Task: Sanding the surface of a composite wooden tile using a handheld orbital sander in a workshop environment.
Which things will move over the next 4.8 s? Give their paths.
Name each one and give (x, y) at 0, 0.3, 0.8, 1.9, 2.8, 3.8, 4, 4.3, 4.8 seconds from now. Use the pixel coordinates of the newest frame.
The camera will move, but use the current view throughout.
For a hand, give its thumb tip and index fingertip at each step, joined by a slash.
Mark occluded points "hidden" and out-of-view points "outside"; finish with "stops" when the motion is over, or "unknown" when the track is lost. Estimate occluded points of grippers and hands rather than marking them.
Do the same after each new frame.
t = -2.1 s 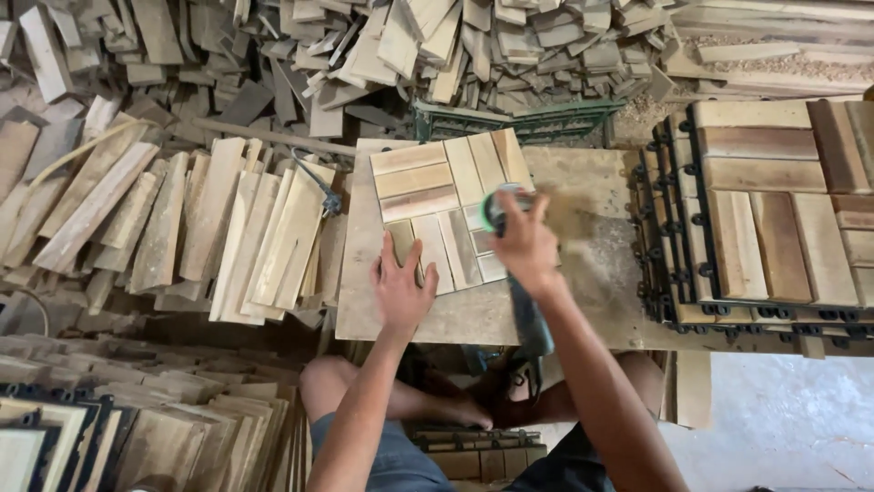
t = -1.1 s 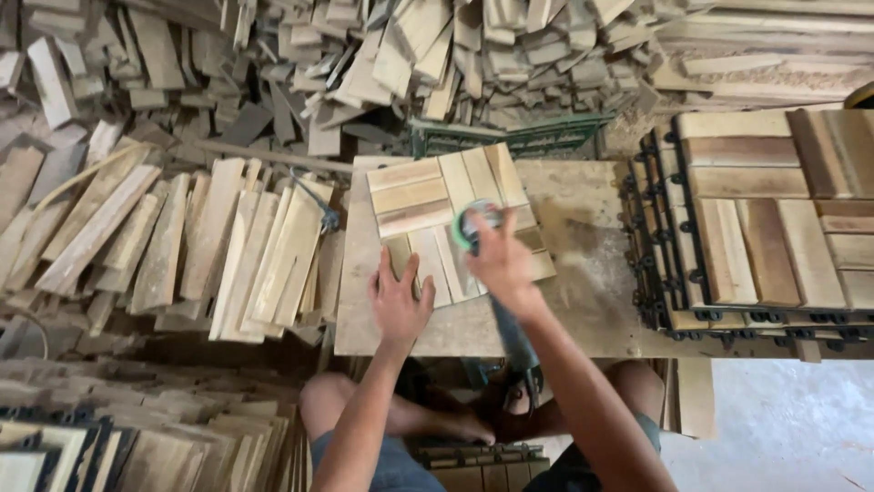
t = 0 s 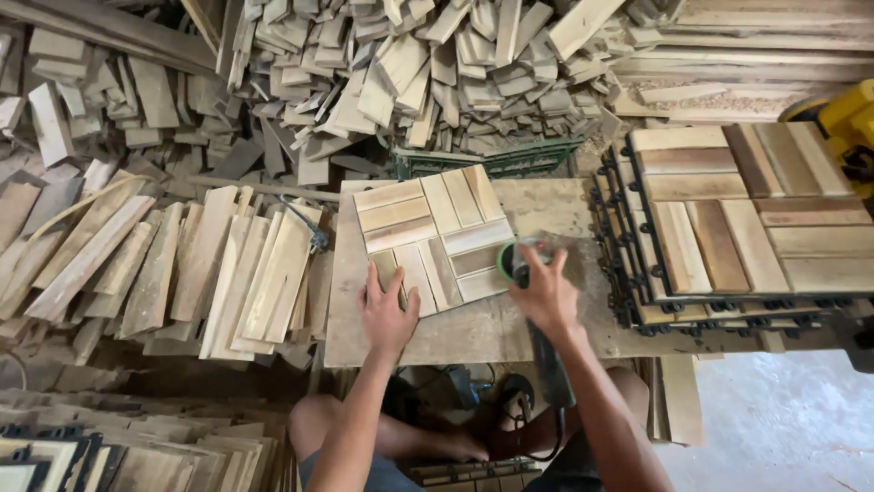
square slatted wooden deck tile: (438, 239) (437, 240) (440, 241) (442, 294) (448, 273) (456, 257) stops
handheld power sander with green pad: (537, 312) (513, 331) (549, 315) (555, 360) (550, 358) (510, 369) (529, 370) (566, 358) (534, 359)
left hand: (418, 291)/(402, 270) (408, 270)/(380, 258) (427, 254)/(391, 240) (427, 267)/(423, 226) (418, 307)/(390, 280) (421, 292)/(400, 262) stops
right hand: (513, 291)/(520, 251) (489, 312)/(489, 272) (525, 296)/(528, 255) (526, 357)/(533, 314) (527, 338)/(533, 297) (482, 358)/(478, 313) (501, 355)/(504, 311) (543, 336)/(551, 294) (504, 340)/(509, 301)

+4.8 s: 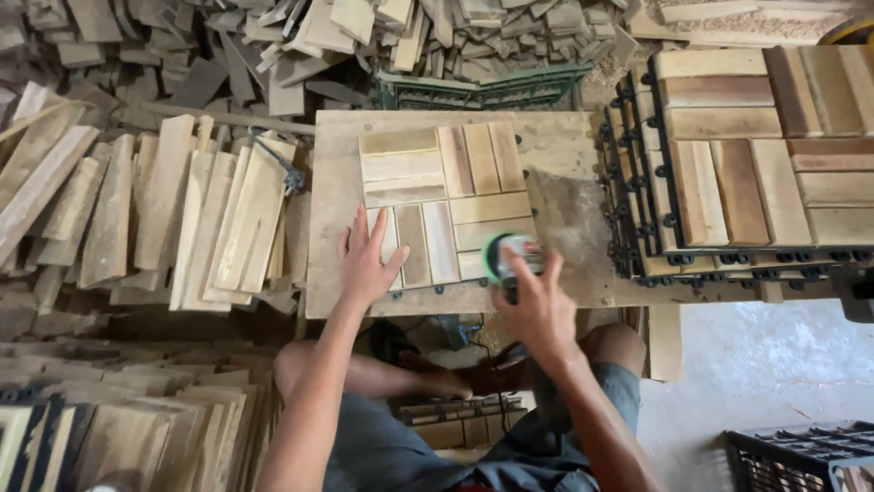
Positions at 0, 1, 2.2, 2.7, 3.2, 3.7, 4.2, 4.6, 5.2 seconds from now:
handheld power sander with green pad: (529, 314) (532, 313) (530, 297) (530, 301) (560, 303) (561, 296) (554, 295) (513, 302) (559, 298)
right hand: (498, 294)/(505, 253) (505, 301)/(512, 256) (510, 282)/(515, 238) (505, 288)/(510, 241) (537, 282)/(550, 237) (540, 275)/(553, 232) (531, 274)/(540, 230) (488, 285)/(491, 240) (536, 276)/(550, 233)

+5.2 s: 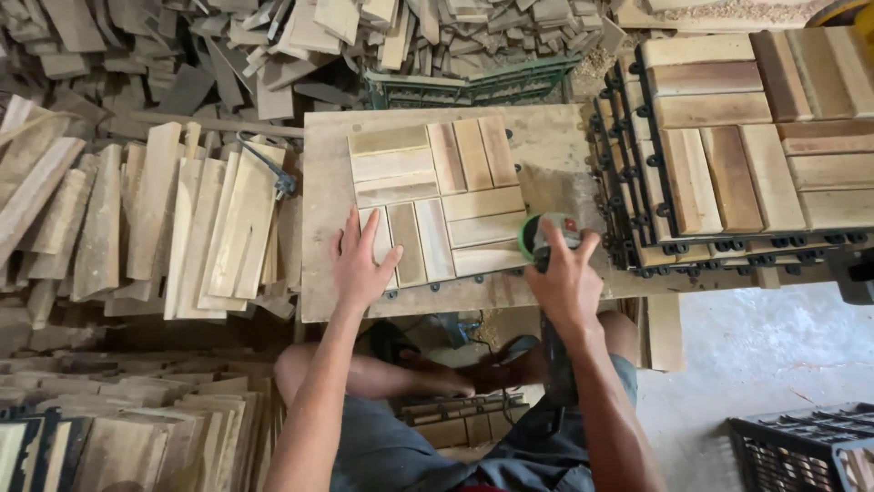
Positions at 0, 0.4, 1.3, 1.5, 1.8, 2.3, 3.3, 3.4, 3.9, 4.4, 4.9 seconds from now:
handheld power sander with green pad: (554, 294) (552, 291) (492, 301) (502, 308) (560, 303) (500, 311) (513, 322) (513, 323) (525, 321) (526, 317) (559, 301)
right hand: (531, 272)/(543, 228) (528, 271)/(540, 226) (464, 292)/(461, 246) (477, 296)/(475, 250) (537, 280)/(549, 237) (475, 302)/(472, 256) (491, 315)/(487, 266) (491, 315)/(488, 266) (499, 314)/(498, 265) (500, 305)/(501, 259) (537, 283)/(546, 239)

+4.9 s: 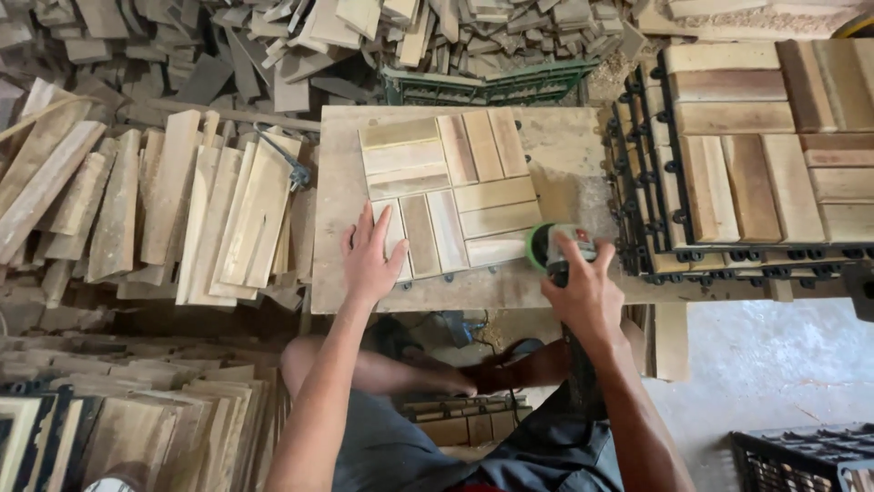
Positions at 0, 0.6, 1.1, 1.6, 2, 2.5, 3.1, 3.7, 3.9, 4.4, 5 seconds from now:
handheld power sander with green pad: (569, 303) (512, 304) (566, 297) (521, 304) (564, 293) (522, 287) (500, 278) (541, 268) (503, 272) (539, 269) (532, 267)
right hand: (548, 285)/(559, 241) (489, 292)/(486, 246) (548, 275)/(560, 233) (497, 288)/(495, 246) (541, 272)/(554, 227) (498, 271)/(501, 228) (472, 267)/(470, 218) (521, 246)/(533, 203) (478, 255)/(479, 207) (519, 248)/(526, 202) (512, 246)/(519, 203)

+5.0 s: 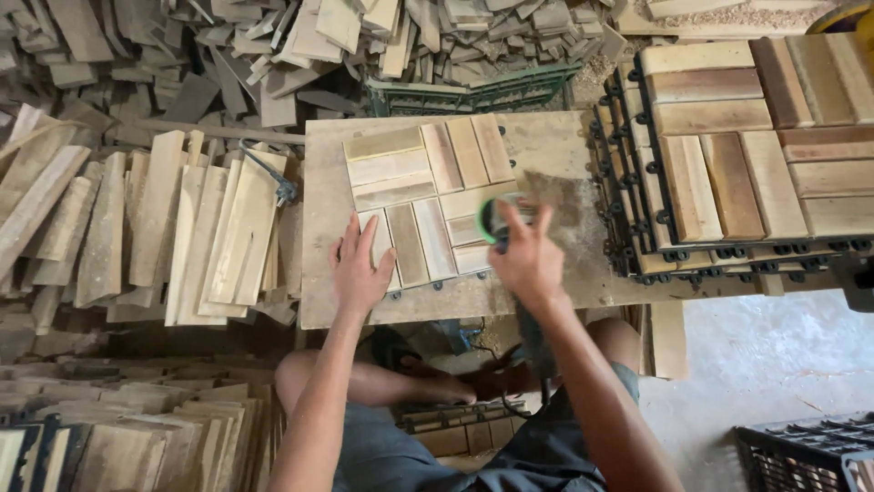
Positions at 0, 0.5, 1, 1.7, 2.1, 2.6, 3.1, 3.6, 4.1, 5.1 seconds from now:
handheld power sander with green pad: (519, 273) (522, 275) (490, 277) (531, 270) (500, 277) (513, 275) (531, 270) (488, 275) (542, 262) (508, 258)
right hand: (498, 253)/(503, 210) (500, 252)/(501, 207) (466, 262)/(461, 215) (510, 248)/(519, 203) (477, 261)/(474, 215) (489, 256)/(497, 207) (509, 249)/(514, 201) (461, 258)/(459, 209) (523, 241)/(534, 194) (485, 238)/(488, 191)

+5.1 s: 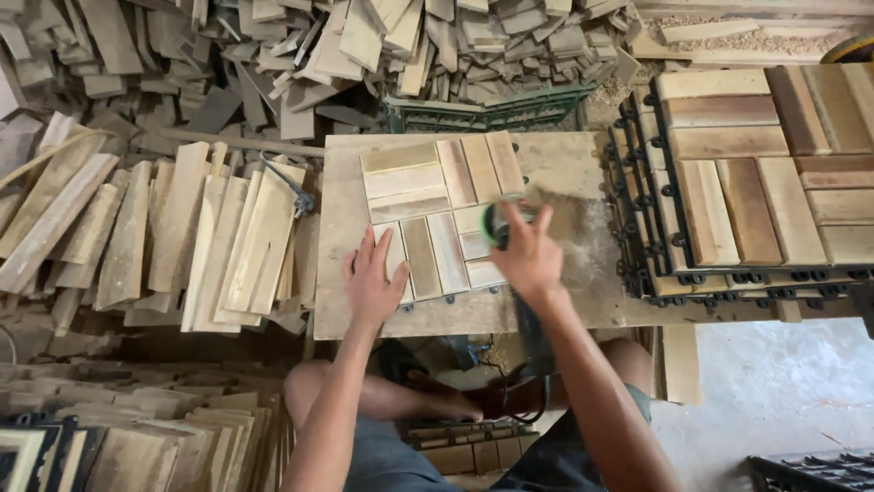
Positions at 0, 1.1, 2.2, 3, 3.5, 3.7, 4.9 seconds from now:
handheld power sander with green pad: (520, 273) (547, 262) (510, 266) (509, 263) (528, 256) (541, 252) (499, 265)
right hand: (499, 253)/(502, 207) (528, 237)/(535, 194) (483, 244)/(487, 201) (483, 243)/(486, 200) (499, 239)/(506, 191) (521, 231)/(529, 186) (476, 251)/(470, 203)

